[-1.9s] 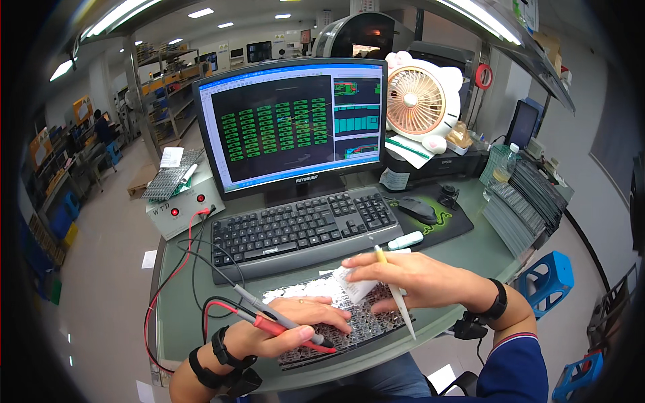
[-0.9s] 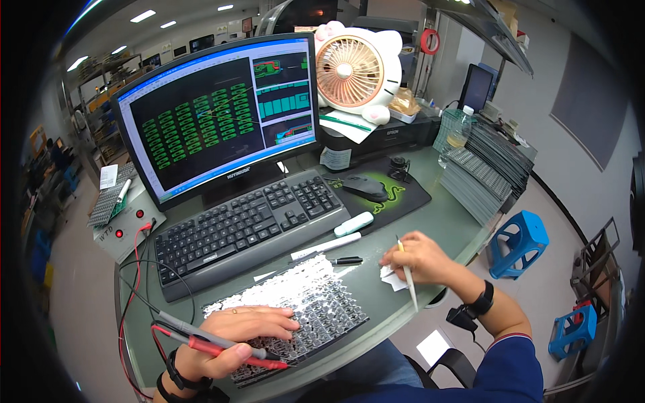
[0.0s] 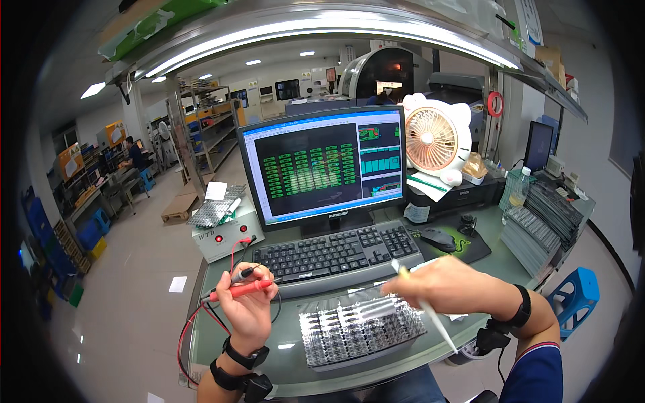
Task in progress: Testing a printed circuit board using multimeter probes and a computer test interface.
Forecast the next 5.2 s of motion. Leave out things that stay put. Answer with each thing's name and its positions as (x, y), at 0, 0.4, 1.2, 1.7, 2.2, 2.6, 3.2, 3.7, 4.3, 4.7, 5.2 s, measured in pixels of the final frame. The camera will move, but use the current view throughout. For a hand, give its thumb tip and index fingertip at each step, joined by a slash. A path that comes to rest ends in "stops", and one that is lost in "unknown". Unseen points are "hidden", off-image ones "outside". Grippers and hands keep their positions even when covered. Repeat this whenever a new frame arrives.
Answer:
red test probe: (242, 290) (290, 293) (316, 310) (304, 313) (300, 301) (297, 302) (296, 306) (298, 310) (299, 312) (298, 311) (304, 301)
gray test probe: (234, 281) (287, 280) (320, 273) (387, 275) (384, 281) (381, 281) (381, 281) (381, 281) (381, 281) (382, 281) (286, 273)
white-handled craft knife: (425, 305) (421, 296) (350, 281) (416, 261) (411, 274) (405, 278) (405, 277) (405, 278) (404, 279) (404, 278) (353, 279)
shiny circuit board panel: (355, 310) (330, 234) (354, 334) (349, 326) stops
left hand: (224, 269)/(258, 278) (268, 267)/(314, 273) (335, 302)/(337, 320) (325, 311)/(324, 331) (322, 305)/(328, 312) (317, 305)/(320, 305) (316, 314)/(314, 306) (317, 318)/(315, 309) (318, 316)/(318, 310) (318, 315)/(319, 308) (320, 292)/(327, 300)
right hand: (411, 312)/(394, 291) (383, 273)/(368, 264) (316, 276)/(320, 279) (378, 267)/(387, 267) (375, 286)/(382, 279) (374, 290)/(380, 279) (374, 286)/(380, 278) (373, 287)/(380, 278) (372, 289)/(381, 280) (372, 288)/(381, 279) (320, 271)/(322, 268)

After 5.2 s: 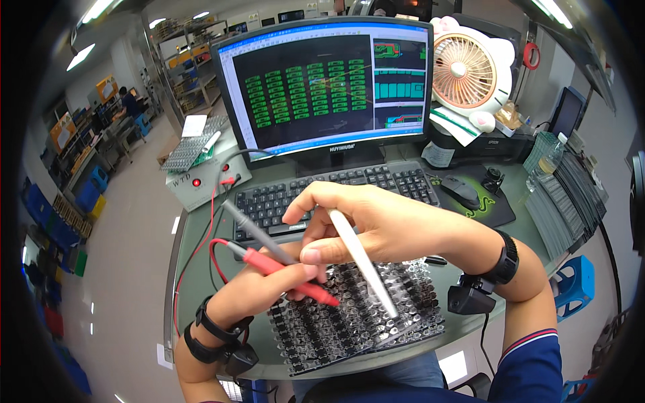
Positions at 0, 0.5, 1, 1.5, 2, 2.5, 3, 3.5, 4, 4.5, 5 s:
red test probe: (289, 279) (175, 285) (202, 268) (243, 265) (236, 263) (229, 261) (263, 308) (261, 325) (275, 331) stops
gray test probe: (264, 239) (157, 257) (181, 242) (216, 245) (218, 245) (207, 241) (234, 281) (229, 300) (246, 313) stops
white-handled craft knife: (360, 257) (350, 233) (337, 238) (359, 225) (369, 224) (397, 261) (388, 265) (431, 300) (432, 304) stops
shiny circuit board panel: (355, 314) (234, 308) (259, 278) (288, 262) (274, 243) (373, 307) (375, 314) (366, 313) stops
left hand: (311, 269)/(321, 275) (169, 262)/(191, 279) (193, 236)/(215, 258) (235, 236)/(265, 248) (242, 240)/(284, 238) (211, 231)/(241, 249) (265, 298)/(301, 311) (272, 320)/(307, 335) (289, 332)/(322, 336) stops
right hand: (309, 248)/(314, 234) (330, 235)/(331, 230) (322, 247)/(319, 236) (301, 241)/(281, 235) (302, 228)/(294, 230) (349, 267)/(354, 263) (362, 279)/(356, 259) (401, 319)/(389, 306) (392, 317)/(398, 303) stops

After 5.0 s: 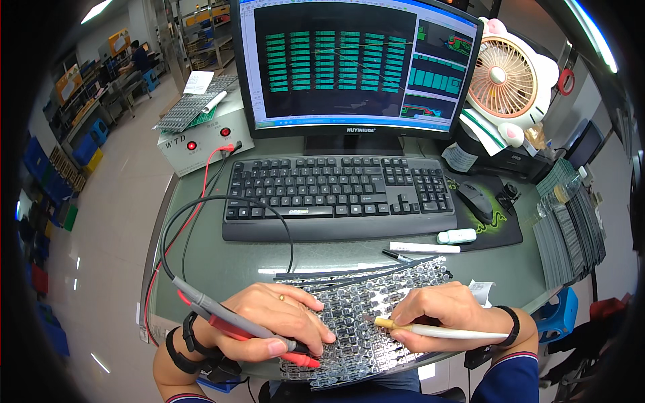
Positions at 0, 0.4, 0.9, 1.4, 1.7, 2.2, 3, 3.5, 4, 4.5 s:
right hand: (393, 336)/(403, 325) (390, 342)/(401, 330) (393, 336)/(405, 326) (393, 337)/(404, 326) (391, 342)/(402, 332) (395, 336)/(406, 326) (392, 335)/(386, 318) (384, 337)/(397, 325) stops

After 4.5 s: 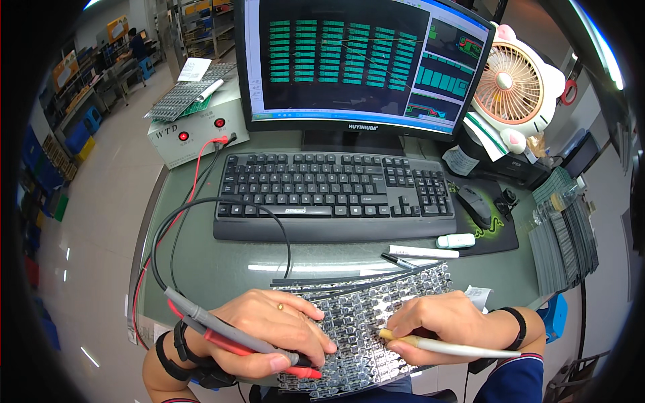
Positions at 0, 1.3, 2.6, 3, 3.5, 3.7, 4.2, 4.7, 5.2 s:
red test probe: (260, 356) (261, 350) (264, 245) (250, 241) (219, 256) (287, 324) (280, 313) (241, 306) (241, 300)
gray test probe: (228, 329) (234, 319) (247, 228) (231, 225) (197, 230) (271, 277) (432, 271) (454, 318) (454, 286)
white-handled craft knife: (445, 347) (470, 319) (440, 328) (442, 330) (453, 310) (472, 307) (491, 270) (481, 327) (486, 302)
shiny circuit board panel: (363, 332) (363, 332) (360, 331) (361, 330) (364, 319) (380, 329) (374, 323) stops
left hand: (284, 363)/(317, 362) (280, 356)/(313, 358) (278, 228)/(297, 236) (261, 221)/(287, 226) (220, 224)/(271, 243) (323, 313)/(341, 330) (332, 313)/(333, 322) (290, 325)/(267, 276) (276, 315)/(264, 278)
right hand: (388, 348)/(400, 336) (415, 313)/(423, 294) (420, 370)/(403, 302) (421, 368)/(407, 312) (428, 353)/(416, 290) (422, 349)/(408, 291) (418, 275)/(423, 273) (427, 346)/(429, 328) (434, 302)/(439, 296)

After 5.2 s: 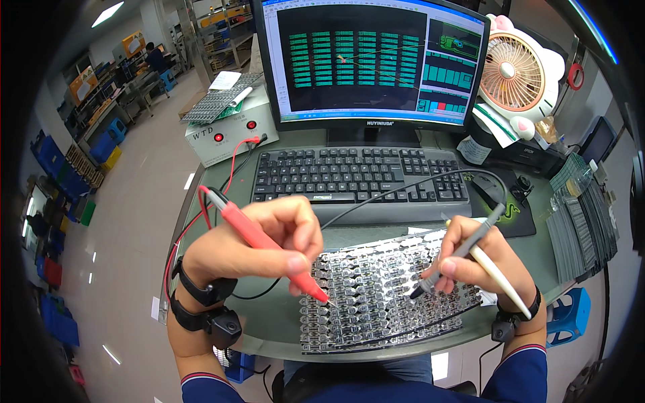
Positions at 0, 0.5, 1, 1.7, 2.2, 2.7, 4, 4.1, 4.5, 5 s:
red test probe: (272, 252) (315, 257) (336, 266) (338, 271) (343, 276) (338, 274) (337, 277) (337, 278) (336, 279) (332, 277)
gray test probe: (459, 252) (460, 258) (463, 266) (462, 259) (461, 245) (319, 228) (312, 231) (312, 232) (311, 233) (307, 235)
white-handled craft knife: (490, 267) (489, 272) (483, 281) (479, 271) (474, 266) (464, 327) (459, 329) (459, 329) (458, 329) (497, 214)
left hand: (300, 259)/(292, 238) (328, 250)/(326, 245) (369, 277)/(356, 254) (371, 284)/(360, 260) (380, 283)/(383, 243) (371, 284)/(366, 268) (374, 290)/(365, 269) (374, 290)/(365, 270) (373, 292)/(363, 271) (365, 286)/(359, 270)
right hand: (440, 265)/(447, 263) (439, 272)/(446, 269) (437, 289)/(443, 279) (436, 279)/(441, 269) (431, 271)/(429, 252) (421, 322)/(419, 312) (414, 321)/(427, 311) (414, 322)/(427, 312) (413, 321)/(426, 312) (463, 200)/(454, 198)

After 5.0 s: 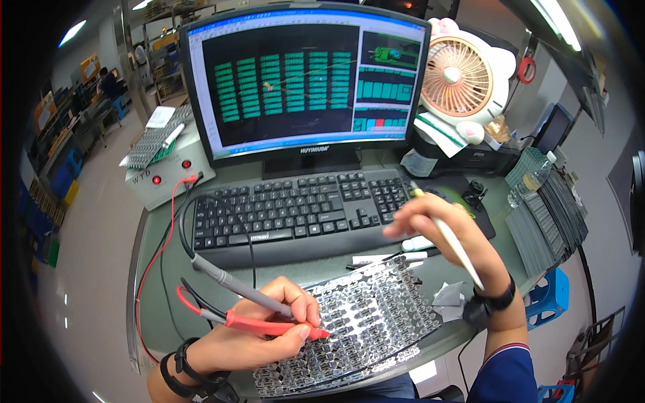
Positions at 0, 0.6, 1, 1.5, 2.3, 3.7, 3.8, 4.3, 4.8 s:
red test probe: (275, 327) (212, 260) (248, 265) (248, 264) (216, 242) (281, 329) stops
gray test probe: (244, 288) (180, 233) (238, 239) (241, 238) (199, 218) (422, 310) (416, 305) (411, 310) (375, 297)
white-handled craft knife: (450, 238) (433, 232) (429, 249) (434, 238) (429, 242) (442, 312) (438, 308) (432, 311) (439, 321)
left hand: (310, 334)/(301, 318) (221, 238)/(252, 249) (257, 248)/(271, 257) (260, 250)/(274, 256) (217, 220)/(244, 241) (323, 342)/(306, 314) (319, 343)/(303, 314) (318, 345)/(302, 317) (323, 343)/(339, 299)
right hand: (410, 229)/(400, 227) (401, 231)/(400, 230) (395, 262)/(393, 247) (398, 244)/(397, 240) (395, 248)/(393, 240) (400, 327)/(406, 317) (398, 324)/(402, 313) (389, 330)/(394, 316) (379, 325)/(358, 284)

